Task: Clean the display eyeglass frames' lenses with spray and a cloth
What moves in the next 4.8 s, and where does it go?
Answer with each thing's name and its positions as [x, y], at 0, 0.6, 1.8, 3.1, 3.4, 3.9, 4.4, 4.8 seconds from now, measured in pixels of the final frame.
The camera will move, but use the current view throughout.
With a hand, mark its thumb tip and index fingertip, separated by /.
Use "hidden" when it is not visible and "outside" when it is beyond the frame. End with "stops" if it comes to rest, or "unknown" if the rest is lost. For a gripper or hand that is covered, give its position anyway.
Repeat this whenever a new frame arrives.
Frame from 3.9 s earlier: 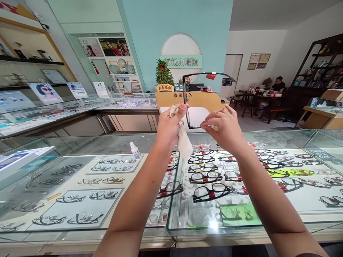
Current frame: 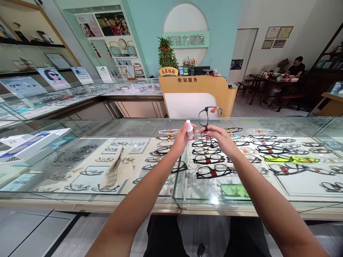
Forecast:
black-framed eyeglasses with red tag: [205, 127] [200, 131] [210, 124] [209, 126] [208, 127] [208, 127] [209, 127] [215, 121]
beige cleaning cloth: [116, 171] [116, 171] [116, 171] [116, 171] [116, 171] [110, 174] [128, 144] [187, 128]
small white spray bottle: [189, 130] [189, 130] hidden [107, 141] stops
right hand: [207, 132]/[200, 133] [202, 136]/[196, 138] [211, 127]/[205, 126] [210, 130]/[203, 129] [209, 131]/[202, 130] [209, 131]/[202, 130] [210, 130]/[203, 129] [216, 126]/[210, 125]

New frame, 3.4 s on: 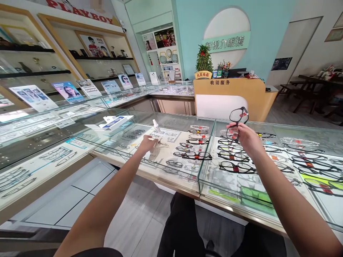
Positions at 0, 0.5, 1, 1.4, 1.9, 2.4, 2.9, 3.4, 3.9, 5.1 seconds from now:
black-framed eyeglasses with red tag: [236, 124] [236, 124] [237, 124] [244, 119] [235, 122] [229, 126] [229, 126] [228, 127] [229, 128] [243, 105]
beige cleaning cloth: [155, 151] [155, 149] [172, 128] [217, 123] [217, 121] [218, 115] [224, 121] [224, 126] [224, 129] [227, 119]
left hand: [159, 140]/[154, 140] [155, 135]/[152, 135] [166, 112]/[168, 114] [209, 111]/[205, 110] [217, 116]/[215, 115] [223, 120]/[222, 119] [225, 120]/[225, 118] [230, 122]/[220, 118] [229, 123]/[225, 124] [241, 108]/[237, 100]
right hand: [237, 127]/[231, 125] [236, 127]/[230, 126] [238, 126]/[231, 125] [245, 123]/[238, 122] [235, 126]/[229, 126] [230, 129]/[225, 129] [229, 130]/[223, 131] [228, 132]/[221, 134] [228, 132]/[223, 137] [244, 108]/[239, 120]

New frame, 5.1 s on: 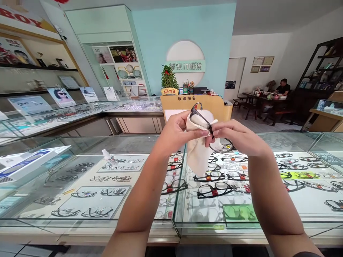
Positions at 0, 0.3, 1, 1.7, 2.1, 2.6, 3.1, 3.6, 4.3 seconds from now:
beige cleaning cloth: [198, 146] [197, 145] [203, 129] [202, 140] [200, 139] stops
left hand: [210, 135]/[204, 125] [215, 127]/[206, 128] [207, 118]/[205, 118] [206, 117]/[202, 123] [206, 122]/[202, 121] [209, 130]/[203, 121] [209, 130]/[202, 122] [211, 118]/[201, 120] [208, 118]/[200, 121]
right hand: [213, 133]/[210, 147] [212, 132]/[209, 145] [215, 124]/[214, 138] [213, 127]/[212, 143] [213, 126]/[211, 141] [211, 126]/[209, 142] [210, 127]/[209, 142] [208, 128]/[209, 144] [208, 129]/[208, 144]

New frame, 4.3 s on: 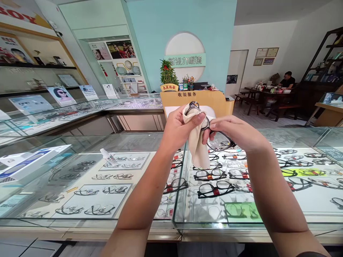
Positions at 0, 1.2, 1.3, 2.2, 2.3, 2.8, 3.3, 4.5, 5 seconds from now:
black-framed eyeglasses with red tag: [209, 126] [211, 123] [211, 123] [210, 123] [210, 123] [211, 123] [211, 123] [211, 123] [218, 107]
beige cleaning cloth: [197, 137] [199, 134] [199, 133] [198, 130] [198, 130] [198, 131] [199, 131] [199, 131] [199, 128]
left hand: [208, 115]/[199, 118] [206, 116]/[201, 115] [204, 111]/[199, 115] [204, 116]/[200, 114] [205, 119]/[201, 113] [207, 121]/[202, 112] [207, 119]/[202, 112] [205, 118]/[201, 113] [200, 110]/[198, 109]
right hand: [208, 127]/[209, 144] [210, 124]/[208, 142] [210, 124]/[209, 142] [209, 123]/[207, 141] [209, 123]/[208, 141] [210, 122]/[209, 140] [210, 123]/[209, 140] [211, 122]/[209, 140] [220, 108]/[212, 121]

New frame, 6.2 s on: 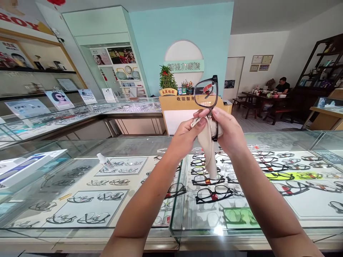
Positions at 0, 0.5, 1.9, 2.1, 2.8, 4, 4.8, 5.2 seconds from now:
beige cleaning cloth: [207, 143] [206, 142] [206, 141] [207, 141] [205, 140] [203, 141] [201, 137] [178, 134]
left hand: [207, 120]/[205, 131] [214, 126]/[209, 128] [219, 132]/[212, 128] [218, 131]/[212, 129] [208, 125]/[209, 128] [200, 115]/[203, 124] [193, 111]/[198, 118] [186, 109]/[184, 109]
right hand: [210, 110]/[200, 117] [208, 112]/[197, 119] [213, 108]/[201, 114] [213, 108]/[200, 115] [213, 108]/[201, 113] [208, 110]/[195, 113] [215, 106]/[203, 108] [219, 108]/[208, 120]

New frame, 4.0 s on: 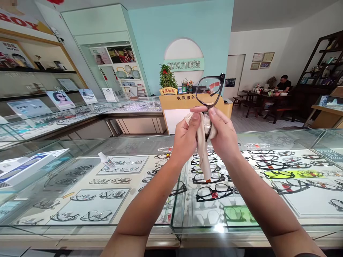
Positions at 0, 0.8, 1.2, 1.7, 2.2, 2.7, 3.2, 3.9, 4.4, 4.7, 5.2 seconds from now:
black-framed eyeglasses with red tag: [208, 108] [213, 104] [215, 109] [214, 123] [201, 110] [194, 102] [200, 101] [201, 103] stops
beige cleaning cloth: [203, 139] [201, 136] [178, 133] [184, 126] [171, 123] [166, 120] [170, 121] stops
left hand: [200, 113]/[203, 123] [193, 109]/[198, 116] [185, 108]/[184, 108] [207, 136]/[196, 101] [198, 122]/[175, 94] [192, 112]/[169, 94] [192, 113]/[175, 95] [194, 114]/[177, 95] stops
right hand: [208, 109]/[194, 112] [215, 105]/[202, 106] [219, 106]/[208, 119] [213, 121]/[212, 140] [223, 108]/[220, 101] [211, 116]/[220, 90] [215, 112]/[221, 91] [216, 113]/[220, 94] stops

